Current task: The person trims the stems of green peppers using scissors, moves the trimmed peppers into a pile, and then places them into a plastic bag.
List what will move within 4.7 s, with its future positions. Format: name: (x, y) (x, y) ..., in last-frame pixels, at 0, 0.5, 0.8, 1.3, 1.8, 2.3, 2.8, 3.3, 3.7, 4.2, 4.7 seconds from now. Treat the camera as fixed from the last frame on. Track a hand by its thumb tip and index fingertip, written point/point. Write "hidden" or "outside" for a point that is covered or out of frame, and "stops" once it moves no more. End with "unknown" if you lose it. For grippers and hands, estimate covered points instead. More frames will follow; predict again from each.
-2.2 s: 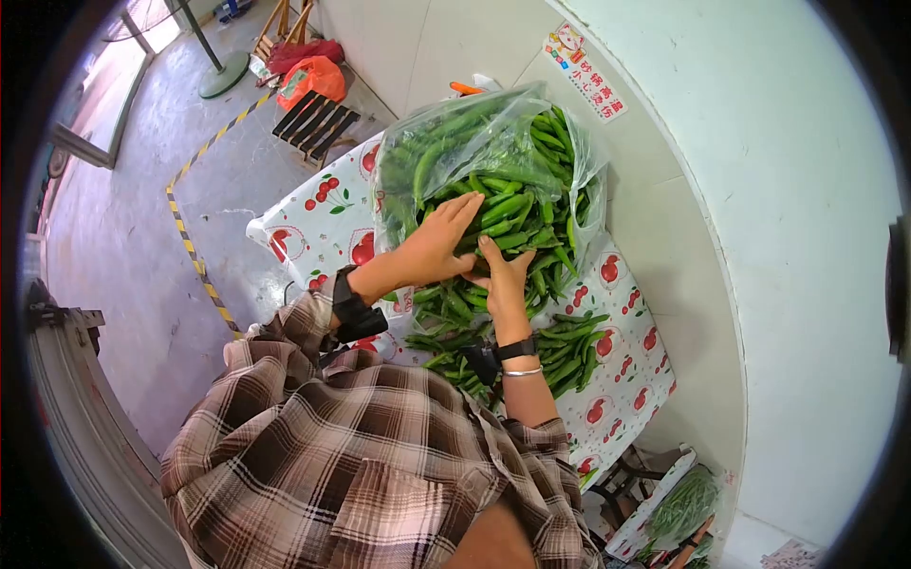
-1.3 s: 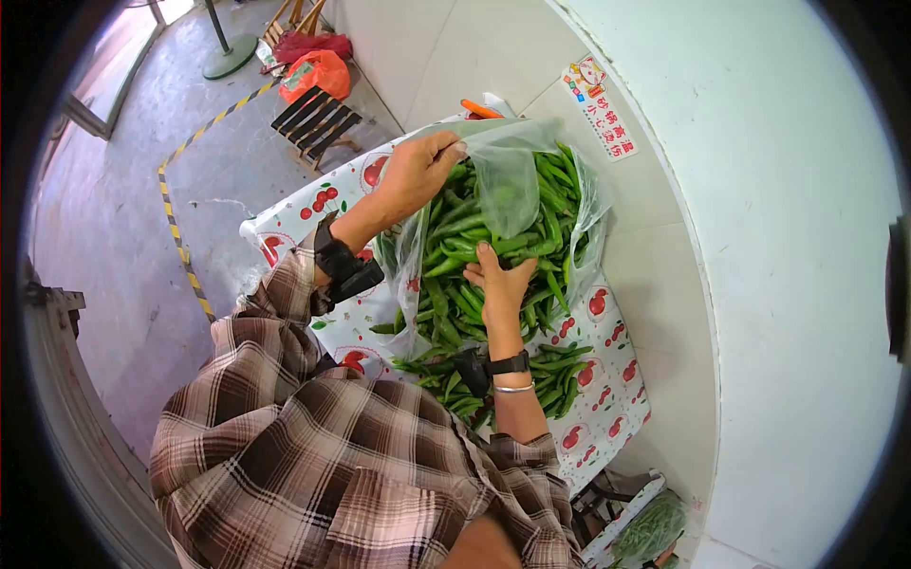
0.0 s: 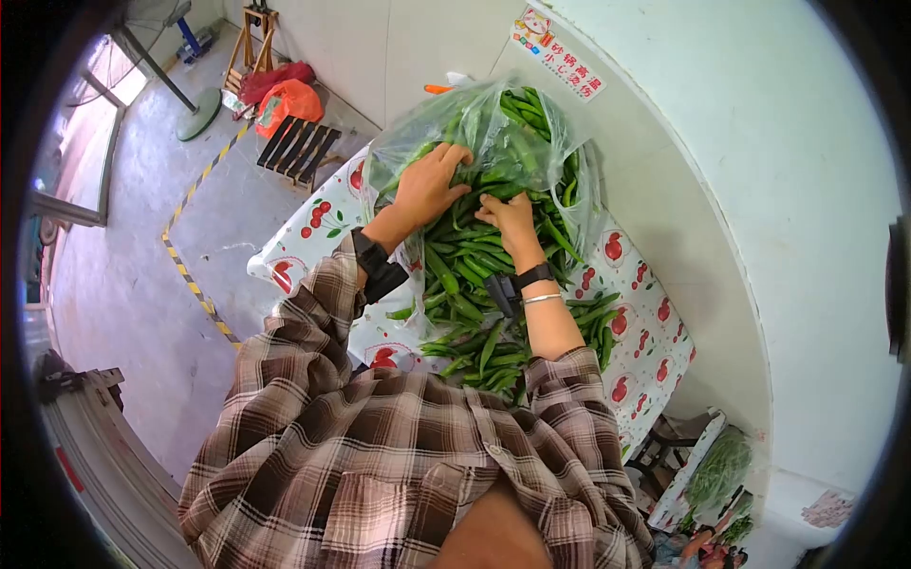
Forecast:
bunch of green peppers: (484, 356) (484, 356) (484, 356) (484, 356) (484, 356) (484, 356) (484, 356) (484, 356) (477, 366) (479, 361) (517, 318)
left hand: (466, 188)/(467, 159) (453, 248)/(458, 199) (440, 331)/(447, 296) (442, 387)/(464, 343) (445, 373)/(470, 336) (451, 363)/(468, 327) (447, 355)/(469, 332) (457, 338)/(465, 328) (485, 356)/(465, 325) (493, 369)/(485, 338) (520, 349)/(517, 309)
right hand: (485, 193)/(494, 189) (522, 232)/(550, 214) (545, 266)/(547, 250) (505, 409)/(495, 411) (500, 430)/(493, 430) (507, 407)/(495, 405) (515, 413)/(514, 414) (519, 419)/(510, 415) (518, 389)/(503, 389) (508, 366)/(500, 358) (524, 324)/(519, 313)

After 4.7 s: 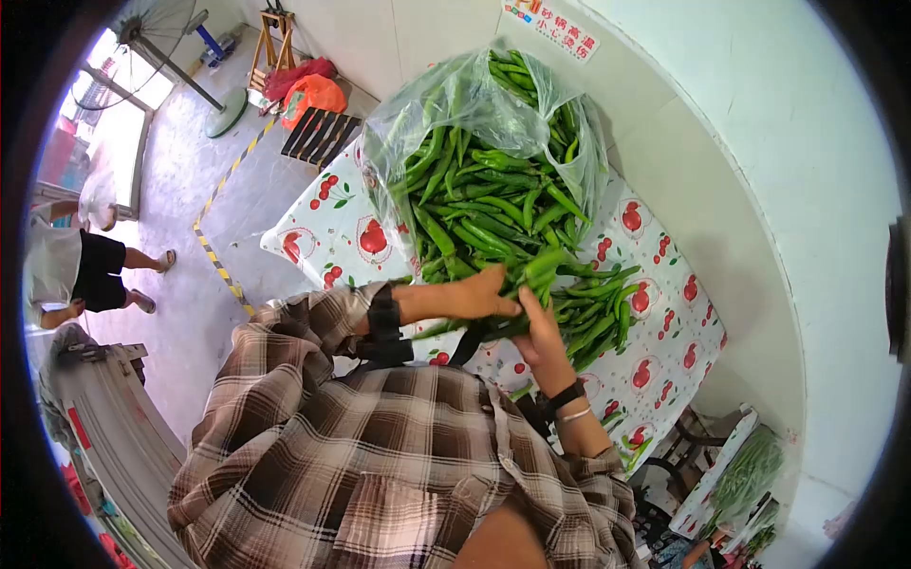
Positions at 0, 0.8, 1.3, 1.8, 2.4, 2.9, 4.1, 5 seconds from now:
bunch of green peppers: (524, 287) (524, 174) (533, 172) (530, 176) (554, 166) hidden hidden hidden
light green pepper: hidden hidden hidden (561, 179) (675, 185) (652, 198) (668, 272) (634, 360)
left hand: (518, 313)/(518, 273) (493, 204)/(514, 137) (497, 201)/(515, 142) (497, 204)/(515, 143) (523, 182)/(556, 136) (565, 187)/(594, 145) (531, 244)/(561, 219) (537, 305)/(536, 266)
right hand: (523, 287)/(522, 278) (518, 177)/(529, 151) (565, 181)/(584, 161) (565, 175)/(567, 153) (638, 154)/(635, 153) (622, 172)/(616, 172) (645, 236)/(634, 228) (615, 366)/(612, 360)

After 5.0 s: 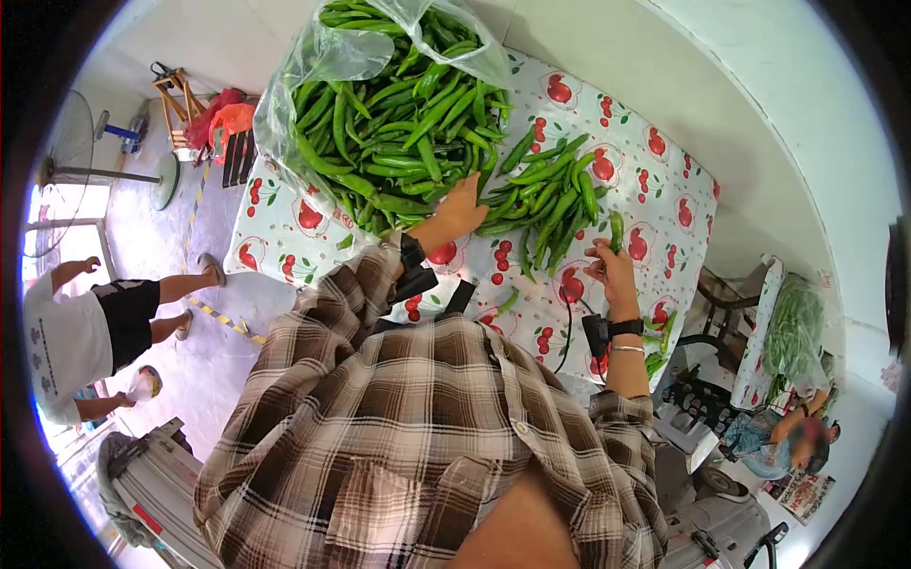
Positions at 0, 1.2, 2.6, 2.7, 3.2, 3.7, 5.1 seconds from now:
bunch of green peppers: (548, 196) (559, 195) (546, 202) (546, 186) (473, 130) (380, 88) (412, 45)
left hand: (487, 209)/(472, 172) (542, 166)/(514, 135) (560, 200)/(545, 157) (561, 189)/(546, 140) (488, 152)/(455, 90) (392, 93)/(363, 61) (442, 59)/(396, 14)
right hand: (597, 243)/(593, 239) (597, 205)/(585, 211) (567, 212)/(571, 192) (568, 202)/(575, 178) (500, 160)/(516, 117) (406, 100)/(415, 67) (455, 76)/(467, 51)

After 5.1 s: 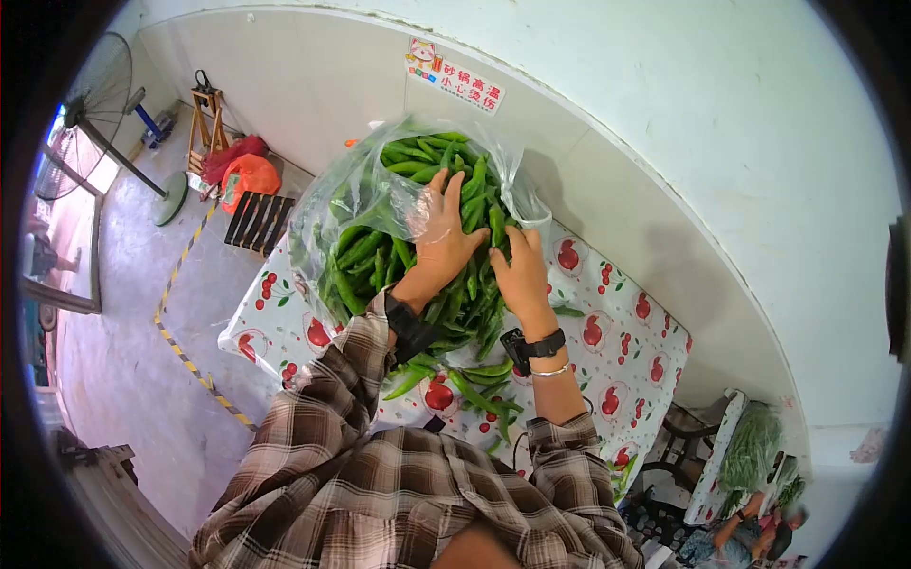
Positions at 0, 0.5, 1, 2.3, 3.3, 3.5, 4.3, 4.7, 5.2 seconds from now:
clear plastic bag of peppers: (416, 230) (419, 229) (428, 235) (423, 255) stops
bunch of green peppers: (470, 220) (490, 234) (487, 242) (475, 214) hidden hidden hidden hidden hidden
slim dark green pepper: (568, 312) (568, 312) (568, 312) (568, 312) (568, 312) (568, 312) (568, 312) (557, 321) (530, 407)
small handful of green peppers: (484, 387) (484, 387) (484, 387) (484, 387) (484, 387) (484, 387) (497, 390) (493, 397) (501, 358)
left hand: (488, 234)/(460, 174) (487, 229)/(473, 173) (490, 222)/(486, 172) (458, 263)/(447, 221) (459, 371)/(481, 346) (472, 406)/(491, 368) (479, 401)/(491, 368) (480, 405)/(488, 385) (490, 367)/(499, 347)
right hand: (495, 252)/(510, 228) (547, 225)/(561, 211) (577, 241)/(577, 261) (446, 257)/(457, 248) (538, 344)/(534, 339) (548, 382)/(543, 380) (567, 351)/(574, 338) (557, 325)/(562, 309) (530, 409)/(526, 397)

